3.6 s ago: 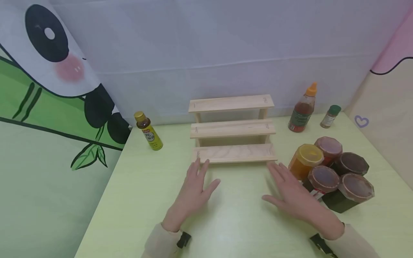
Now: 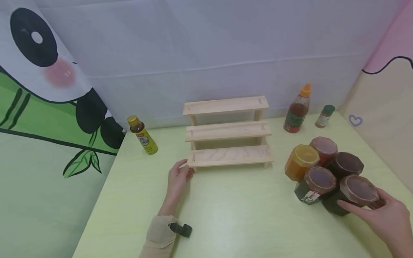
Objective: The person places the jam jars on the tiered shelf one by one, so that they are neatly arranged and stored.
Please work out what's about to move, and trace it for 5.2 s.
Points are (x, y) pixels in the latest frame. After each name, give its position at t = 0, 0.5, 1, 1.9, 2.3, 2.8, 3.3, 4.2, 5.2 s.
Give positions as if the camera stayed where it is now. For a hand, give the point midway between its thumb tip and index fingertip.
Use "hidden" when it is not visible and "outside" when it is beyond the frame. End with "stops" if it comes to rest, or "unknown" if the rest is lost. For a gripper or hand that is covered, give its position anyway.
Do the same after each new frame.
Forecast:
dark red jam jar with brown lid: (351, 195) hidden hidden (280, 144) (257, 138) (230, 128) (214, 120) (204, 120) (203, 120)

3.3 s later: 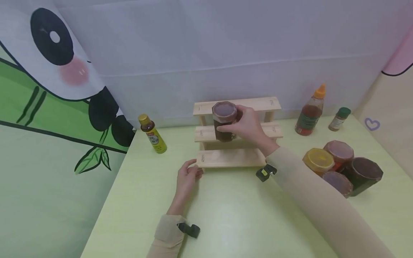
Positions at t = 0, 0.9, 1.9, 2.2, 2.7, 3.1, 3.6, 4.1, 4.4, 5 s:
dark red jam jar with brown lid: (225, 121) (214, 120) stops
right hand: (216, 120) (206, 118) (216, 124) (225, 130) (239, 142) (255, 151) (280, 160) (312, 168) (321, 172) (324, 179)

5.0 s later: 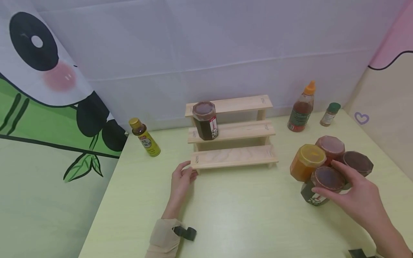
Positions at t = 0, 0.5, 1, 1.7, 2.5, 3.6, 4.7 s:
dark red jam jar with brown lid: (322, 186) (322, 187) (321, 186) (321, 188) (295, 181) (281, 158) (269, 135)
right hand: (317, 175) (317, 180) (316, 183) (315, 185) (289, 177) (273, 156) (260, 131)

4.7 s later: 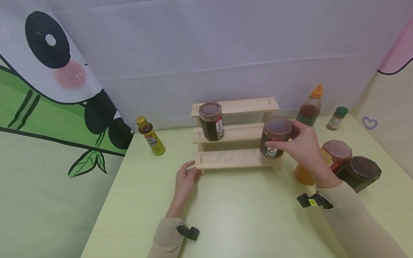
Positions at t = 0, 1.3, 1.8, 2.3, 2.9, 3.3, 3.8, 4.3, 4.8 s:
dark red jam jar with brown lid: (276, 137) (266, 120) (265, 118) stops
right hand: (266, 133) (256, 114) (255, 112) (254, 112) (256, 109) (263, 112) (276, 120) (286, 130) (299, 139)

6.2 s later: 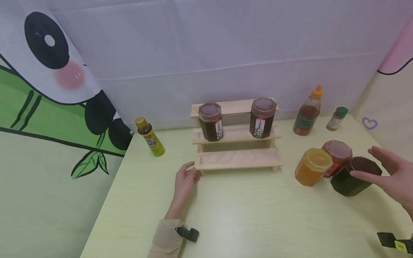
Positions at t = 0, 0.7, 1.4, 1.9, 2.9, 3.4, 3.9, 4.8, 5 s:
blackish purple jam jar: (355, 177) (355, 177) (355, 176) (354, 177) (372, 174) (379, 170) (370, 159) (296, 153) (282, 152)
right hand: (355, 158) (354, 167) (345, 176) (347, 176) (366, 172) (386, 175) (359, 153) (290, 149) (276, 146)

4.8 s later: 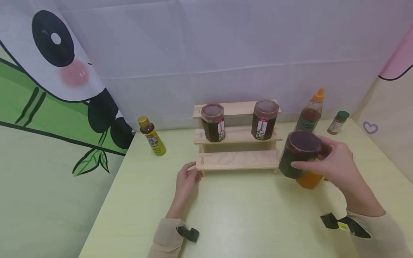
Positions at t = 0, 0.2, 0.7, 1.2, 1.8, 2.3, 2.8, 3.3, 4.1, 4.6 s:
blackish purple jam jar: (299, 154) (285, 152) (260, 152) (239, 150) (223, 151) (221, 152) (218, 152) stops
right hand: (292, 150) (278, 148) (252, 148) (231, 147) (215, 148) (212, 149) (210, 148) (210, 148) (224, 148) (237, 151)

